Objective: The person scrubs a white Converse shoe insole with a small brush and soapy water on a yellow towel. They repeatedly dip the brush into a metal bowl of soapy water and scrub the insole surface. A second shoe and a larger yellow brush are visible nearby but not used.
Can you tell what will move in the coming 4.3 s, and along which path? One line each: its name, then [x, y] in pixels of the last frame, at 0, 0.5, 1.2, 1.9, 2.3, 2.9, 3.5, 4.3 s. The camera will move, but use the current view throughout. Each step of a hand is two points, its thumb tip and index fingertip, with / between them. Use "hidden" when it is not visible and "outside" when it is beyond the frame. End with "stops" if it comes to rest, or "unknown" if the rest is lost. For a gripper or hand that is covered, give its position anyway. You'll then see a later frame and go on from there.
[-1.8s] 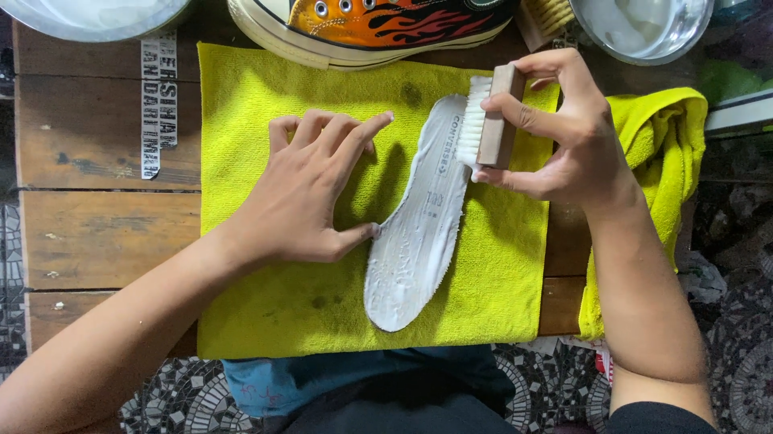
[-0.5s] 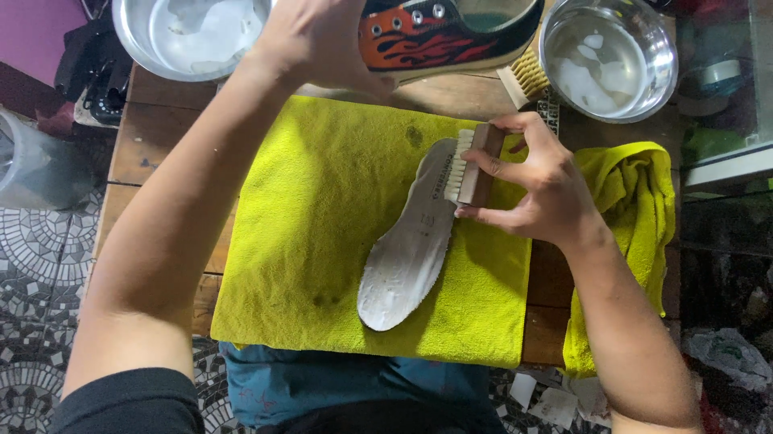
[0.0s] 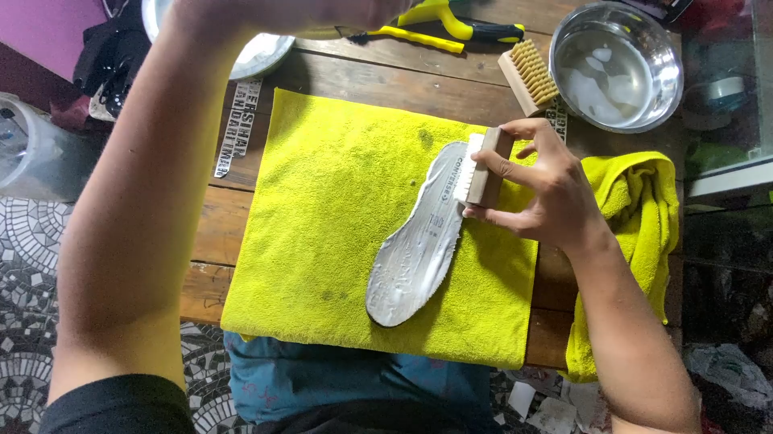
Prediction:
wooden brush with white bristles: [483, 169] [469, 184] [466, 191] [449, 189] [420, 240] [434, 241] [437, 242] [423, 238]
yellow brush with black grip: [449, 24] [449, 24] [449, 24] [449, 24] [449, 24] [454, 24] [458, 10] [275, 152]
right hand: [470, 213]/[475, 155] [450, 229]/[457, 173] [448, 241]/[451, 178] [430, 243]/[439, 184] [407, 279]/[411, 224] [416, 288]/[414, 230] [422, 291]/[418, 236] [414, 284]/[410, 228]

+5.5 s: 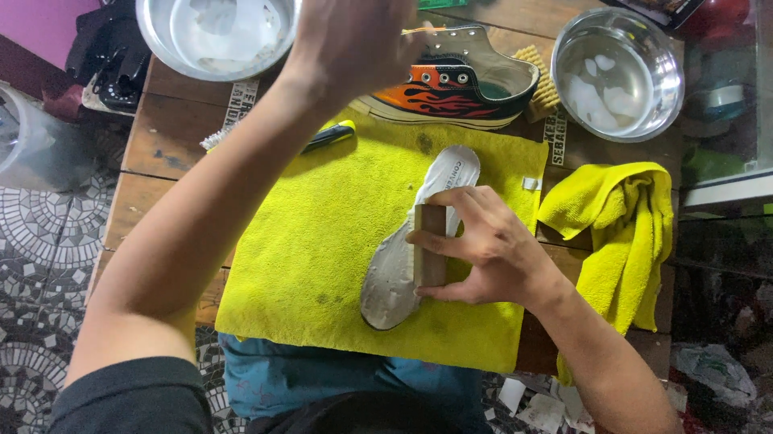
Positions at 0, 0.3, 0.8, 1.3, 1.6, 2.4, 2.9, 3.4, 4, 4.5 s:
wooden brush with white bristles: [428, 247] [427, 246] [429, 251] [438, 235] [442, 200] [418, 247] [398, 280] [392, 284] [423, 248] [411, 256]
right hand: [415, 294]/[409, 242] [416, 293]/[410, 239] [420, 299]/[411, 241] [421, 268]/[425, 211] [421, 241]/[432, 189] [395, 288]/[405, 243] [386, 304]/[387, 278] [378, 285]/[393, 279] [394, 275]/[413, 248] [389, 287]/[400, 255]

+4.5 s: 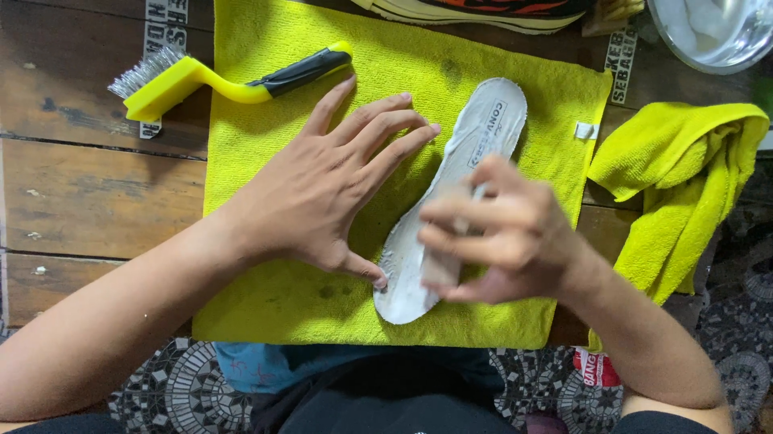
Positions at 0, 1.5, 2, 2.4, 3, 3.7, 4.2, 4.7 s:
wooden brush with white bristles: [444, 239] [471, 218] [476, 222] [524, 148] [458, 259] [492, 158] [433, 262] [429, 276]
left hand: [394, 300]/[435, 128] [391, 302]/[434, 126] [389, 298]/[445, 166] [390, 297]/[449, 166] [388, 295]/[447, 164] [388, 297]/[446, 157] [392, 302]/[420, 150] [390, 299]/[430, 133]
right hand: [417, 280]/[430, 238] [431, 257]/[451, 223] [433, 266]/[455, 229] [470, 197]/[504, 157] [430, 291]/[449, 254] [447, 223]/[465, 187] [413, 321]/[418, 280] [413, 326]/[418, 288]

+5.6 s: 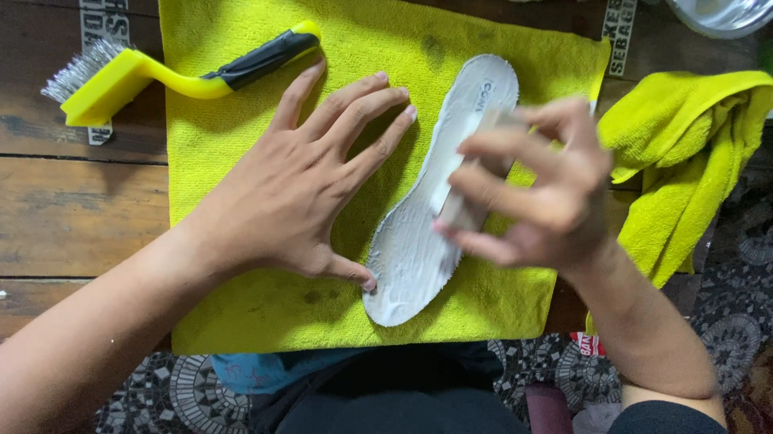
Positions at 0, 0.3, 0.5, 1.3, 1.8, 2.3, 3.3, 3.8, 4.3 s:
wooden brush with white bristles: [475, 175] [452, 178] [443, 237] [426, 265] [400, 279] [433, 245] [508, 223] [494, 160] [508, 130]
left hand: [378, 303]/[418, 113] [380, 298]/[431, 154] [377, 298]/[435, 146] [375, 297]/[439, 153] [371, 292]/[438, 155] [372, 298]/[438, 156] [374, 302]/[440, 158] [375, 299]/[444, 161] [380, 293]/[441, 153]
right hand: [422, 229]/[450, 189] [410, 242]/[431, 202] [411, 284]/[430, 242] [397, 303]/[412, 269] [377, 323]/[388, 296] [402, 302]/[419, 269] [560, 266]/[491, 171] [461, 229]/[468, 141] [482, 190]/[497, 116]

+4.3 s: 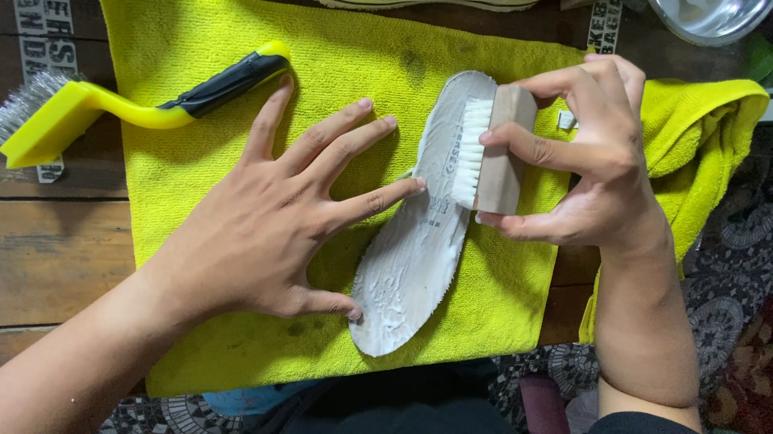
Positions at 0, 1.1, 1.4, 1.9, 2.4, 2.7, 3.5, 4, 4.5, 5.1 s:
wooden brush with white bristles: [495, 151] [489, 149] [448, 227] [492, 153] [531, 156] [563, 154] [531, 146] [547, 175] [580, 125] [549, 120]
right hand: [470, 213]/[482, 137] [456, 227]/[475, 140] [447, 285]/[430, 201] [461, 220]/[480, 148] [497, 217]/[528, 140] [530, 222]/[636, 57] [509, 203]/[529, 124] [507, 226]/[530, 156] [522, 168]/[578, 90] [503, 170]/[537, 108]

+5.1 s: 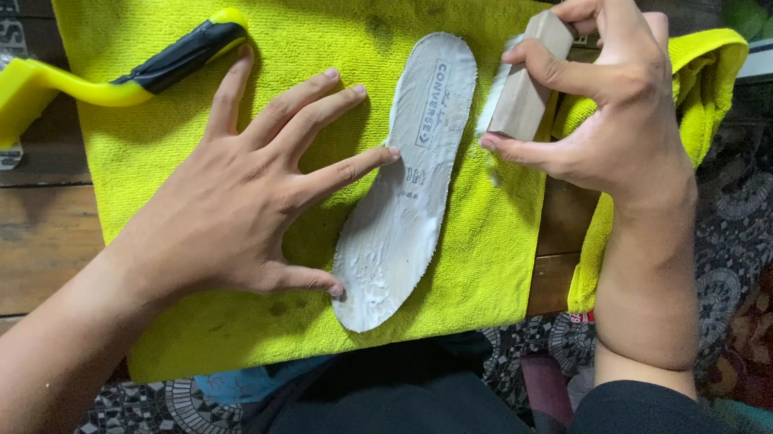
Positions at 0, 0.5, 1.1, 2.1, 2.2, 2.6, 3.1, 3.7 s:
wooden brush with white bristles: [523, 80] [541, 71] outside outside outside outside outside outside
left hand: [350, 305]/[401, 151] [345, 309]/[398, 154] [350, 315]/[405, 154] [351, 306]/[417, 152] stops
right hand: [481, 135]/[511, 68] [485, 140]/[542, 46] outside outside outside outside outside outside

